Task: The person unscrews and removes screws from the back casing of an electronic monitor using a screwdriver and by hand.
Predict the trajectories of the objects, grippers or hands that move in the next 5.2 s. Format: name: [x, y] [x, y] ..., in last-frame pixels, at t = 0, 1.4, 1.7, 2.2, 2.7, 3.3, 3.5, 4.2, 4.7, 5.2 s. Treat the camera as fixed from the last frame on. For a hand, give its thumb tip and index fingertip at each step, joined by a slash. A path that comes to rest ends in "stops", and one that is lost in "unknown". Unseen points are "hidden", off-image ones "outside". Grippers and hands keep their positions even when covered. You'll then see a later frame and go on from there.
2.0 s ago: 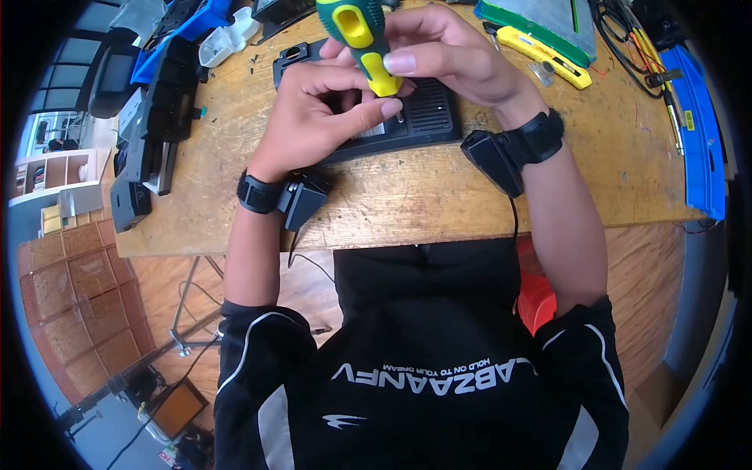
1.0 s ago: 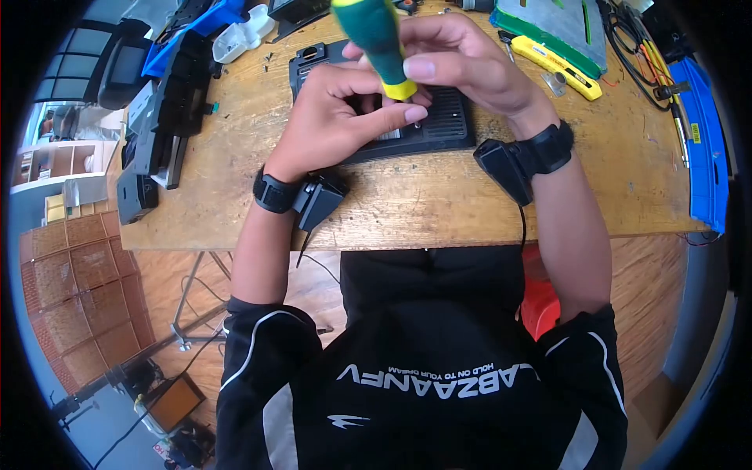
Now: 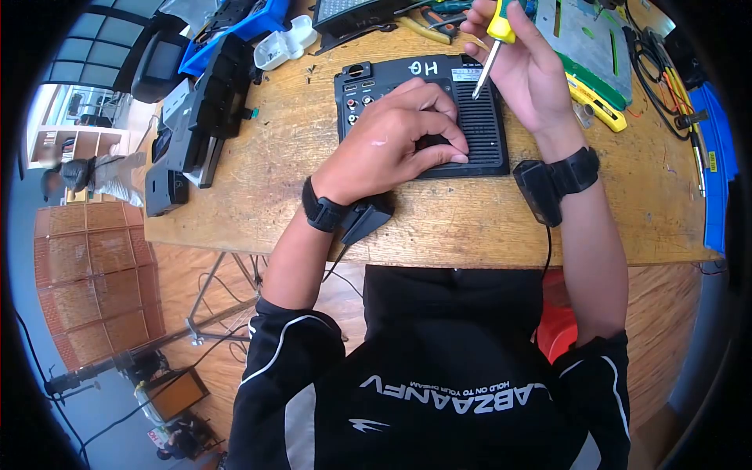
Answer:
small dark screw: hidden hidden hidden hidden hidden hidden hidden [306, 65] [324, 55] [384, 87]
left hand: [456, 161]/[458, 147] [292, 75]/[288, 72] [299, 77]/[291, 73] [299, 78]/[291, 71] [296, 76]/[290, 70] [305, 82]/[301, 83] [303, 82]/[300, 84] [287, 56]/[299, 42] [311, 60]/[319, 42] [379, 96]/[375, 83]
right hand: [516, 9]/[478, 6] [501, 11]/[466, 8] [481, 13]/[467, 20] [499, 8]/[485, 15] [508, 16]/[493, 12] [504, 17]/[489, 20] [506, 20]/[489, 19] [501, 17]/[487, 20] stops

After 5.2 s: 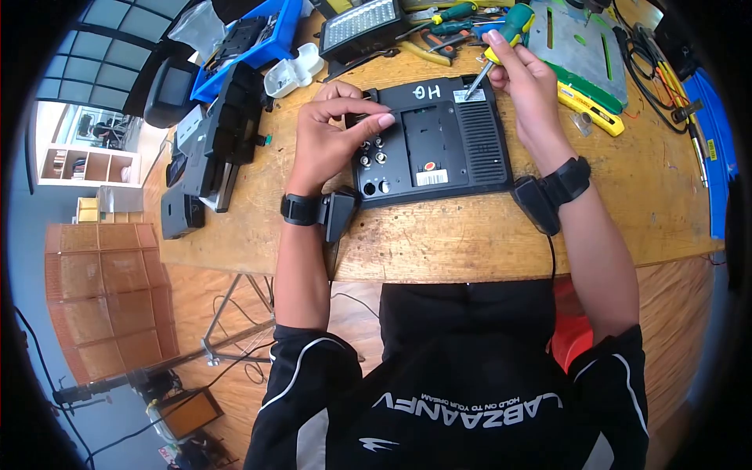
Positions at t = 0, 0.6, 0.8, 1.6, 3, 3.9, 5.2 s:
green and yellow screwdriver: [498, 47] [497, 49] [497, 50] [497, 52] [416, 89] [350, 72] [344, 67]
left hand: [387, 121]/[383, 109] [390, 118]/[379, 110] [393, 121]/[380, 111] [393, 124]/[384, 114] [414, 142]/[407, 127] [379, 111]/[369, 104] [382, 105]/[363, 69]
right hand: [491, 39]/[481, 41] [493, 39]/[486, 48] [493, 37]/[486, 48] [492, 36]/[487, 52] [415, 122]/[415, 70] [479, 46]/[466, 45] [478, 44]/[461, 49]

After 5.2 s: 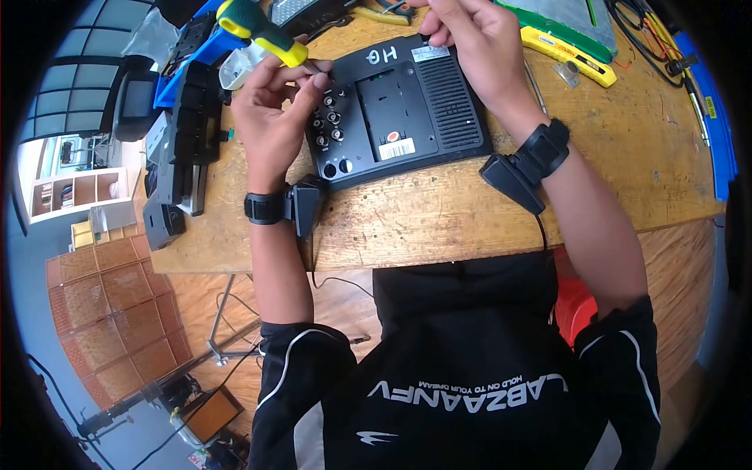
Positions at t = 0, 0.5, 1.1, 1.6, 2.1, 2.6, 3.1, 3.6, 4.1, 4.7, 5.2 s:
green and yellow screwdriver: [281, 46] [278, 59] [286, 55] [281, 56] [278, 59] [274, 63] [277, 58] [280, 56] [296, 44] [279, 56] [284, 55]

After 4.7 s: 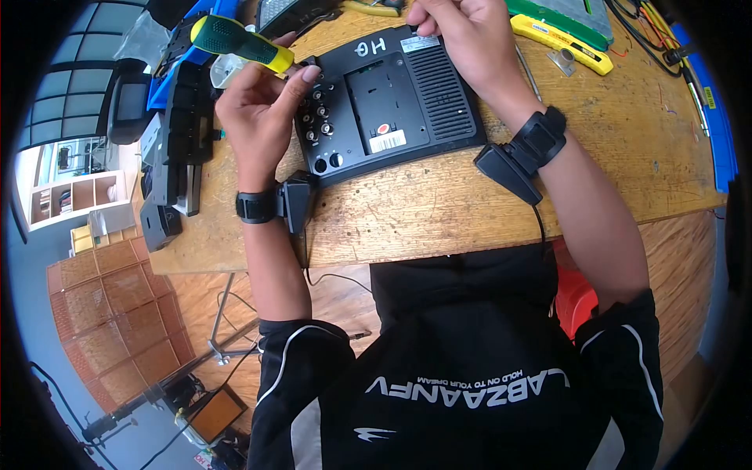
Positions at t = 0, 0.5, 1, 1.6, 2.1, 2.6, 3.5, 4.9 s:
green and yellow screwdriver: [266, 53] [270, 52] [269, 45] [277, 45] [390, 1] [469, 1] outside outside
left hand: [310, 70]/[289, 42] [312, 73]/[286, 39] [309, 71]/[284, 38] [311, 73]/[290, 43] [231, 67]/[212, 55] [261, 85]/[256, 79] [253, 77]/[251, 80] [396, 67]/[390, 58]
right hand: outside outside outside outside [392, 3]/outside outside outside outside

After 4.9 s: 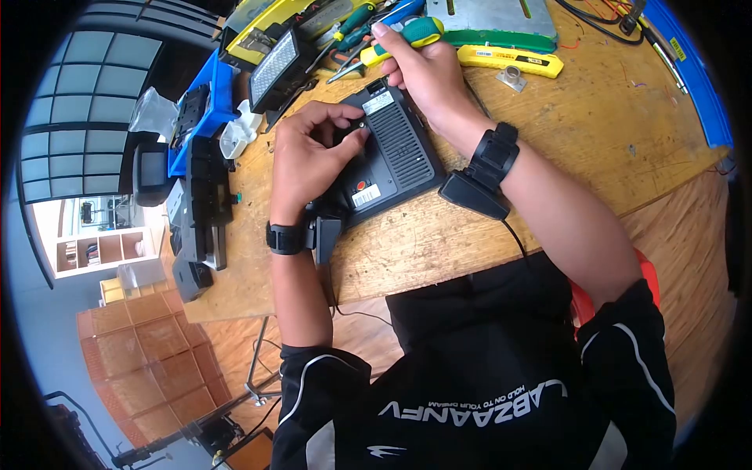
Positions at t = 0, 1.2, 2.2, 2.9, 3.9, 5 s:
green and yellow screwdriver: [385, 49] [380, 50] [382, 51] [377, 53] [342, 78] [340, 79]
right hand: [374, 32]/[371, 49] [377, 25]/[380, 53] [382, 27]/[379, 50] [375, 27]/[378, 56] [376, 26]/[385, 67] [378, 24]/[384, 61]

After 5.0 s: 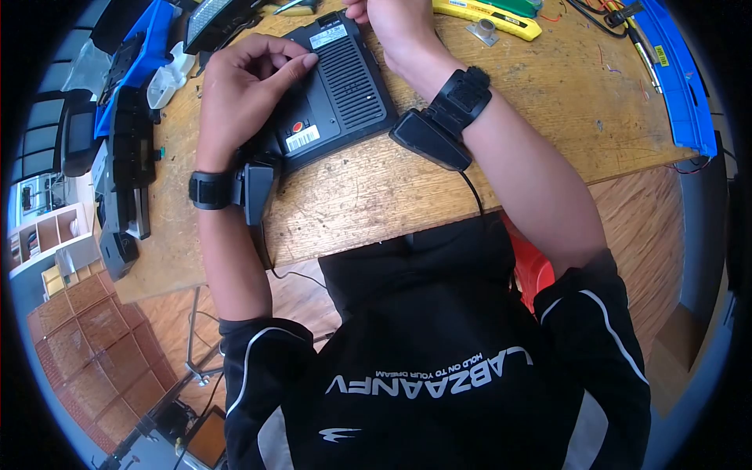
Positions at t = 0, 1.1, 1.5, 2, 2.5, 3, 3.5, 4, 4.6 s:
green and yellow screwdriver: [291, 5] [259, 14] [263, 15] [269, 17] [295, 49] hidden hidden hidden [299, 56]
left hand: [304, 62]/[304, 53] [284, 49]/[279, 39] [286, 51]/[280, 36] [291, 47]/[287, 34] [287, 42]/[283, 34] [287, 44]/[288, 40] [291, 43]/[295, 38] [291, 34]/[295, 26] [283, 45]/[286, 42]
right hand: outside outside outside outside [261, 25]/outside [257, 30]/outside [255, 25]/[265, 2] [258, 35]/[266, 6] [265, 32]/[280, 6]

